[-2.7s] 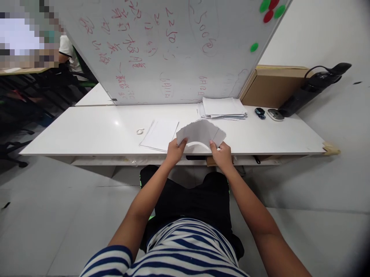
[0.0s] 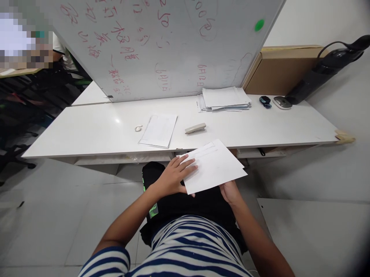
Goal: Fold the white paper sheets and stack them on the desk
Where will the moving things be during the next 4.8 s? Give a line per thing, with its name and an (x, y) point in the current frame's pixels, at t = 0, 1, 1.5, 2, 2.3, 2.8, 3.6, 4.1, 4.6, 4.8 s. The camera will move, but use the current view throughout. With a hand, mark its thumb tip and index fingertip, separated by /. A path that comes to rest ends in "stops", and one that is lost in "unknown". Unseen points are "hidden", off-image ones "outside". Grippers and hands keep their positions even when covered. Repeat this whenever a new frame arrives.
bunch of white paper sheets: (213, 166) (207, 129) (203, 126) (211, 128) (239, 135) (228, 152) (225, 148) stops
left hand: (193, 190)/(198, 168) (181, 132)/(183, 129) (185, 135)/(186, 133) (190, 132)/(191, 131) (201, 130)/(198, 121) (198, 133)/(199, 129) (213, 116)/(207, 121) (212, 119)/(207, 118) stops
right hand: (219, 168)/(217, 157) (224, 134)/(223, 129) (211, 133)/(213, 130) (221, 136)/(222, 133) (249, 144)/(252, 142) (241, 153)/(242, 152) (237, 147)/(239, 147) stops

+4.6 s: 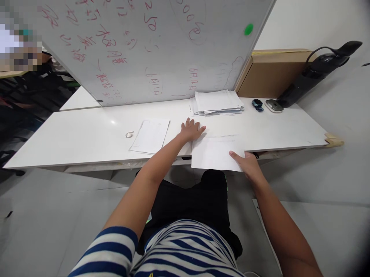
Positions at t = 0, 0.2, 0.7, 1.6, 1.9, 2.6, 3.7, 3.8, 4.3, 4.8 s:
bunch of white paper sheets: (218, 153) (218, 153) (219, 154) (219, 152) (228, 150) (231, 140) (217, 101) stops
left hand: (206, 127)/(200, 125) (205, 128)/(199, 125) (204, 129)/(199, 125) (202, 121)/(201, 121) (191, 132)/(190, 126) (188, 139)/(188, 136) (190, 137)/(189, 134) (189, 137)/(189, 134) (189, 138)/(188, 131) (160, 144)/(160, 137)
right hand: (230, 153)/(232, 153) (230, 152)/(232, 152) (230, 152)/(233, 152) (232, 152)/(234, 153) (243, 152)/(244, 151) (244, 140)/(247, 138) (222, 94)/(232, 97) (220, 95)/(234, 92) (201, 138)/(200, 133) (201, 139)/(200, 134)

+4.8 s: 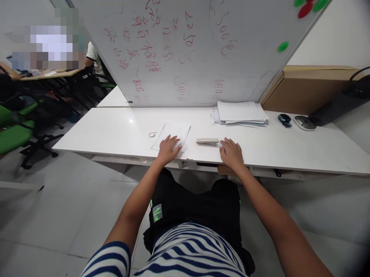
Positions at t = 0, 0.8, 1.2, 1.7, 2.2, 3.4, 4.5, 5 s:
bunch of white paper sheets: (174, 135) (176, 140) (217, 169) (228, 174) (228, 173) (216, 174) (215, 149) (224, 157)
left hand: (182, 146)/(182, 140) (168, 141)/(168, 137) (197, 183)/(204, 178) (177, 150)/(173, 140) (173, 145)/(171, 142) (197, 175)/(198, 173) (201, 157)/(200, 156) (177, 151)/(175, 143)
right hand: (222, 148)/(220, 142) (227, 157)/(227, 149) (218, 179)/(212, 167) (231, 181)/(232, 171) (231, 180)/(233, 170) (227, 184)/(224, 170) (224, 155)/(224, 153) (239, 168)/(239, 165)

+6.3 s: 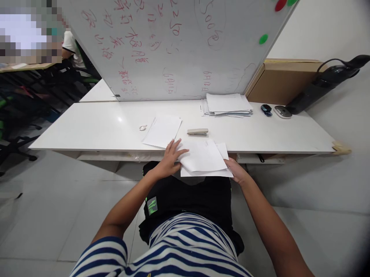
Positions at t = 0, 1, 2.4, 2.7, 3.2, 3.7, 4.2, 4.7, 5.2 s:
bunch of white paper sheets: (205, 158) (205, 160) (222, 144) (235, 151) (224, 155) stops
left hand: (179, 164)/(187, 153) (190, 164)/(188, 156) (204, 140)/(203, 134) (202, 134)/(203, 126) (200, 139)/(202, 133) (214, 125)/(209, 125) (214, 125)/(208, 125) (214, 127)/(209, 126) (214, 128)/(208, 127)
right hand: (217, 159)/(213, 159) (218, 159)/(216, 159) (229, 153)/(229, 152) (244, 160)/(244, 158) (235, 161)/(235, 158) (235, 162)/(236, 158) (235, 162)/(237, 157) stops

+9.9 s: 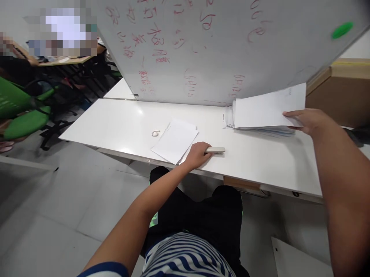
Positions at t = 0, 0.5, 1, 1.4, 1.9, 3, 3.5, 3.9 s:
bunch of white paper sheets: (270, 109) (265, 111) (261, 114) stops
single white paper sheet: (175, 141) (175, 141) (175, 141) (175, 141) (175, 141) (170, 170) (210, 194) (237, 201)
left hand: (213, 153)/(211, 150) (212, 153)/(212, 150) (212, 153)/(211, 150) (211, 153)/(211, 150) (211, 153)/(211, 149) (170, 189)/(183, 182) (189, 222)/(194, 204) (175, 156)/(178, 151)

